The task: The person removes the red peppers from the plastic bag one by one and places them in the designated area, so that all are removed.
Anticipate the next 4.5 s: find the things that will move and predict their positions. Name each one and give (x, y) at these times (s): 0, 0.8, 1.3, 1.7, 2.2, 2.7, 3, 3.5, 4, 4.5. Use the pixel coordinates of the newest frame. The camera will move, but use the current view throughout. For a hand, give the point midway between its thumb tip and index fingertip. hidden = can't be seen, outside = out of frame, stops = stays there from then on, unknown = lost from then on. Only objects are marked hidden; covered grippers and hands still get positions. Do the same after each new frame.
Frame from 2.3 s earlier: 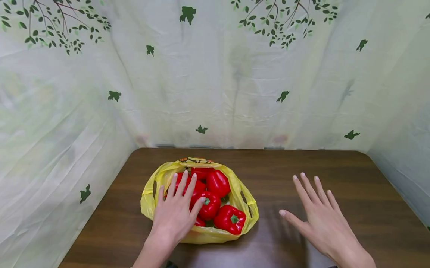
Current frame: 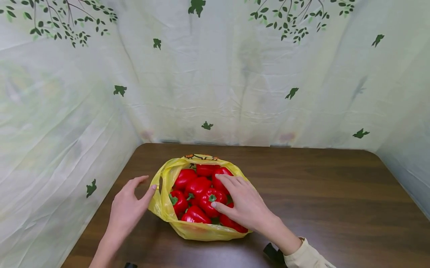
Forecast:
red bell pepper: (212, 201) (212, 201) (212, 202) (213, 201) (215, 198) (222, 194) (230, 189) (244, 181) (258, 175) (272, 169)
left hand: (146, 181) (152, 181) (156, 178) stops
right hand: (208, 191) (203, 199) (204, 202) (205, 201) (207, 198) (215, 193) (222, 189) (237, 182) (250, 175) (264, 169)

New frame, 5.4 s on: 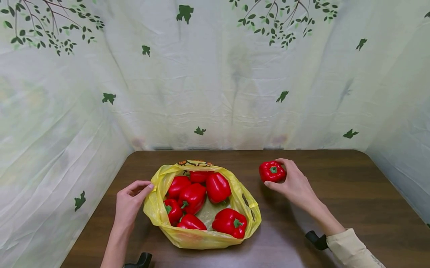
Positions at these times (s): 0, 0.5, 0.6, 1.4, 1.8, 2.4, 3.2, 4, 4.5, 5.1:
right hand: (264, 172) (265, 170) (264, 170) (265, 169) (267, 167) (256, 171) (237, 192) (221, 216) (221, 222) (222, 217)

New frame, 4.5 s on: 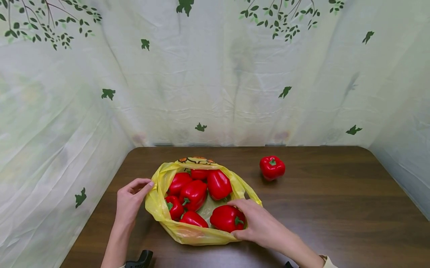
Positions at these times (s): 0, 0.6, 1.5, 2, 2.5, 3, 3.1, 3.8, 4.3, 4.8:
red bell pepper: (227, 219) (227, 214) (244, 202) (260, 195) (274, 189) (290, 186) (294, 184) (303, 175) (302, 170) (298, 168)
right hand: (222, 220) (224, 215) (240, 203) (253, 196) (270, 187) (282, 184) (286, 182) (296, 172) (297, 165) (294, 163)

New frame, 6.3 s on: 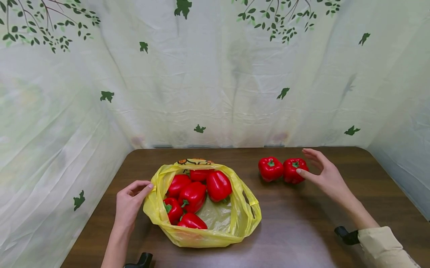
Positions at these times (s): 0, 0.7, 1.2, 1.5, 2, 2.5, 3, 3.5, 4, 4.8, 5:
right hand: (293, 160) (270, 168) (254, 176) (240, 182) (220, 194) (200, 205) (188, 215) (186, 220) (187, 219) (193, 217) (194, 218)

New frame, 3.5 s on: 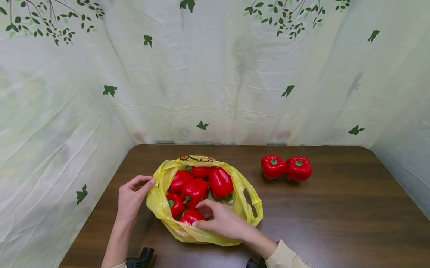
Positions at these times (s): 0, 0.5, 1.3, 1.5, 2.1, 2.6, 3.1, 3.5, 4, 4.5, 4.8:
red bell pepper: (192, 218) (194, 218) (201, 218) (202, 217) (203, 213) (205, 209) (212, 204) (219, 200) (232, 194) (250, 190) (263, 189)
right hand: (188, 216) (189, 216) (195, 214) (196, 215) (200, 209) (204, 204) (210, 198) (219, 195) (232, 191) (251, 188) (264, 188)

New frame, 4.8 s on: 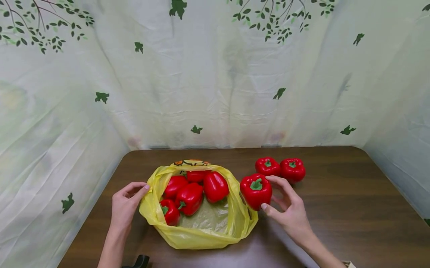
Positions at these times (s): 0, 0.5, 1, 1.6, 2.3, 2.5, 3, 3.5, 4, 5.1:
red bell pepper: (256, 191) (281, 189) (307, 189) (326, 181) (325, 177) (325, 180) (328, 184) (324, 182) (320, 176) (314, 173)
right hand: (258, 190) (283, 189) (309, 188) (328, 179) (326, 173) (326, 175) (328, 181) (321, 182) (319, 175) (312, 172)

